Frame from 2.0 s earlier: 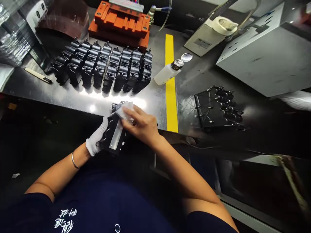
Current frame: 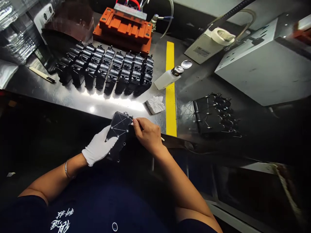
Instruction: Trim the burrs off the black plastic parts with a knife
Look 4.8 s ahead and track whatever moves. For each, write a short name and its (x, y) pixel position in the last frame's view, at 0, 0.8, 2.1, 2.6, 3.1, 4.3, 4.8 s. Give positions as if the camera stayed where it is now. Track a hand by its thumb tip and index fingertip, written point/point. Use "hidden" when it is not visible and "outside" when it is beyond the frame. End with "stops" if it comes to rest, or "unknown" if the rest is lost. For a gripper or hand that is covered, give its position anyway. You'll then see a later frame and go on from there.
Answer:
black plastic part with a glossy strip: (118, 135) (116, 131) (117, 130) (117, 131) (118, 131) (119, 135) (94, 143)
slim trimming knife: (146, 128) (144, 129) (145, 131) (145, 133) (145, 139) (138, 137) (108, 150)
left hand: (118, 137)/(118, 125) (115, 131)/(116, 120) (115, 130)/(117, 121) (116, 131)/(117, 121) (115, 131)/(116, 121) (113, 139)/(116, 136) (89, 138)/(94, 130)
right hand: (134, 119)/(133, 122) (135, 124)/(135, 127) (131, 128)/(134, 131) (132, 128)/(133, 131) (132, 133)/(132, 136) (129, 136)/(131, 128) (108, 152)/(102, 147)

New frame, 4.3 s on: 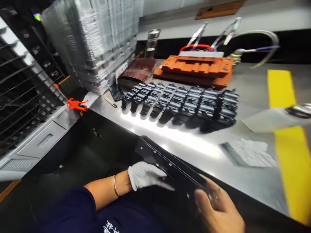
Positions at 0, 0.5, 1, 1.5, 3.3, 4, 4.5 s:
black plastic part with a glossy strip: (174, 176) (143, 169) (146, 187) (142, 174) (145, 158) (145, 153) (142, 151)
slim trimming knife: (210, 194) (159, 187) (180, 186) (170, 191) (175, 188) (184, 197) (177, 188)
left hand: (166, 177)/(171, 176) (140, 161)/(144, 155) (147, 176)/(149, 167) (144, 163)/(148, 159) (165, 168)/(147, 141) (165, 170)/(146, 141) (156, 169)/(143, 144)
right hand: (191, 185)/(196, 176) (159, 188)/(151, 180) (179, 185)/(171, 178) (171, 193)/(167, 189) (175, 189)/(168, 186) (178, 192)/(173, 185) (173, 180)/(169, 175)

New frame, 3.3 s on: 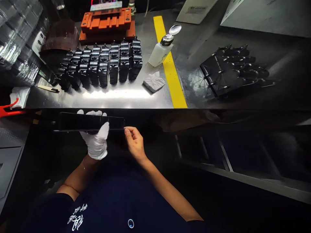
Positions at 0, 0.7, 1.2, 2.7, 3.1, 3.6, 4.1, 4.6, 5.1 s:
black plastic part with a glossy strip: (90, 122) (90, 119) (87, 119) (108, 147) (109, 150) (119, 143) (121, 145) (123, 135) (124, 141)
slim trimming knife: (127, 129) (129, 132) (127, 129) (142, 125) (139, 119) (141, 122) (150, 130) (158, 133) (158, 138)
left hand: (105, 121)/(88, 108) (108, 122)/(87, 108) (101, 125)/(87, 112) (110, 146)/(118, 141) (111, 144)/(126, 150) (125, 147)/(123, 137) (128, 149)/(127, 138) (123, 148)/(113, 127) (125, 157)/(117, 131)
right hand: (126, 131)/(124, 132) (125, 131)/(121, 129) (123, 125)/(120, 124) (139, 128)/(136, 127) (137, 118)/(133, 118) (136, 123)/(129, 123) (136, 130)/(133, 131) (135, 142)/(145, 137) (134, 153)/(153, 147)

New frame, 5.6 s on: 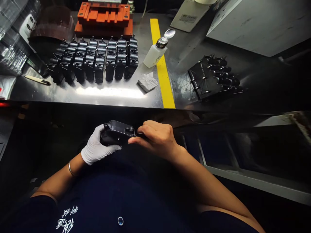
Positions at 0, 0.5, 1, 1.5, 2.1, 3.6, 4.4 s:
black plastic part with a glossy strip: (117, 133) (114, 136) (113, 138) (114, 144) (117, 145) (107, 118) (105, 128)
slim trimming knife: (143, 134) (142, 132) (147, 135) (138, 143) (143, 139) (135, 125) (131, 125)
left hand: (118, 146)/(107, 125) (113, 142)/(108, 130) (111, 144)/(109, 132) (112, 149)/(118, 144) (114, 148)/(117, 135) (99, 118)/(98, 111) (105, 128)/(110, 122)
right hand: (128, 140)/(142, 138) (138, 132)/(141, 137) (134, 135)/(143, 143) (137, 145)/(149, 150) (131, 166)/(141, 147) (124, 121)/(128, 129) (126, 126)/(124, 127)

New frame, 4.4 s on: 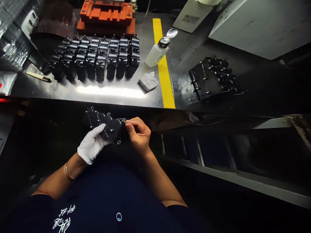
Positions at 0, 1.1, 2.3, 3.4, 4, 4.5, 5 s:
black plastic part with a glossy strip: (104, 126) (106, 134) (105, 129) (106, 130) (106, 133) (115, 119) (108, 126)
slim trimming knife: (131, 124) (127, 127) (133, 140) (133, 143) (147, 130) (150, 127) (143, 127)
left hand: (105, 126)/(110, 120) (107, 144)/(112, 131) (109, 137)/(112, 125) (108, 138)/(112, 128) (103, 127)/(114, 129) (108, 134)/(109, 126) (107, 126)/(110, 120)
right hand: (126, 124)/(124, 125) (127, 126)/(122, 132) (123, 155)/(132, 146) (123, 157)/(136, 150) (137, 134)/(137, 134) (134, 124)/(137, 116) (129, 123)/(128, 126)

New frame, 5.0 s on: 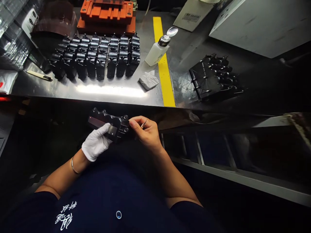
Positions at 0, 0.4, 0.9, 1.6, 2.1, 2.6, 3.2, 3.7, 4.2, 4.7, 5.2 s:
black plastic part with a glossy strip: (109, 124) (100, 126) (103, 127) (107, 129) (112, 136) (99, 121) (104, 125) (104, 126) (102, 125) (99, 124) (87, 121)
slim trimming knife: (143, 125) (131, 134) (130, 136) (138, 122) (134, 133) (124, 120) (125, 126) (127, 128) (127, 127) (131, 122) (125, 132)
left hand: (107, 124)/(111, 118) (102, 136)/(106, 126) (107, 134)/(112, 123) (104, 128)/(108, 123) (105, 130)/(110, 127) (100, 124)/(103, 118) (101, 124)/(106, 118) (103, 126)/(108, 120) (105, 127)/(106, 126) (103, 132)/(101, 128) (106, 129)/(93, 109)
right hand: (130, 121)/(128, 124) (124, 139)/(123, 135) (120, 145)/(131, 139) (125, 124)/(130, 128) (131, 142)/(145, 145) (123, 120)/(119, 124) (124, 127)/(119, 130) (125, 129)/(119, 130) (125, 128)/(119, 128) (129, 119)/(124, 123) (120, 132)/(119, 143)

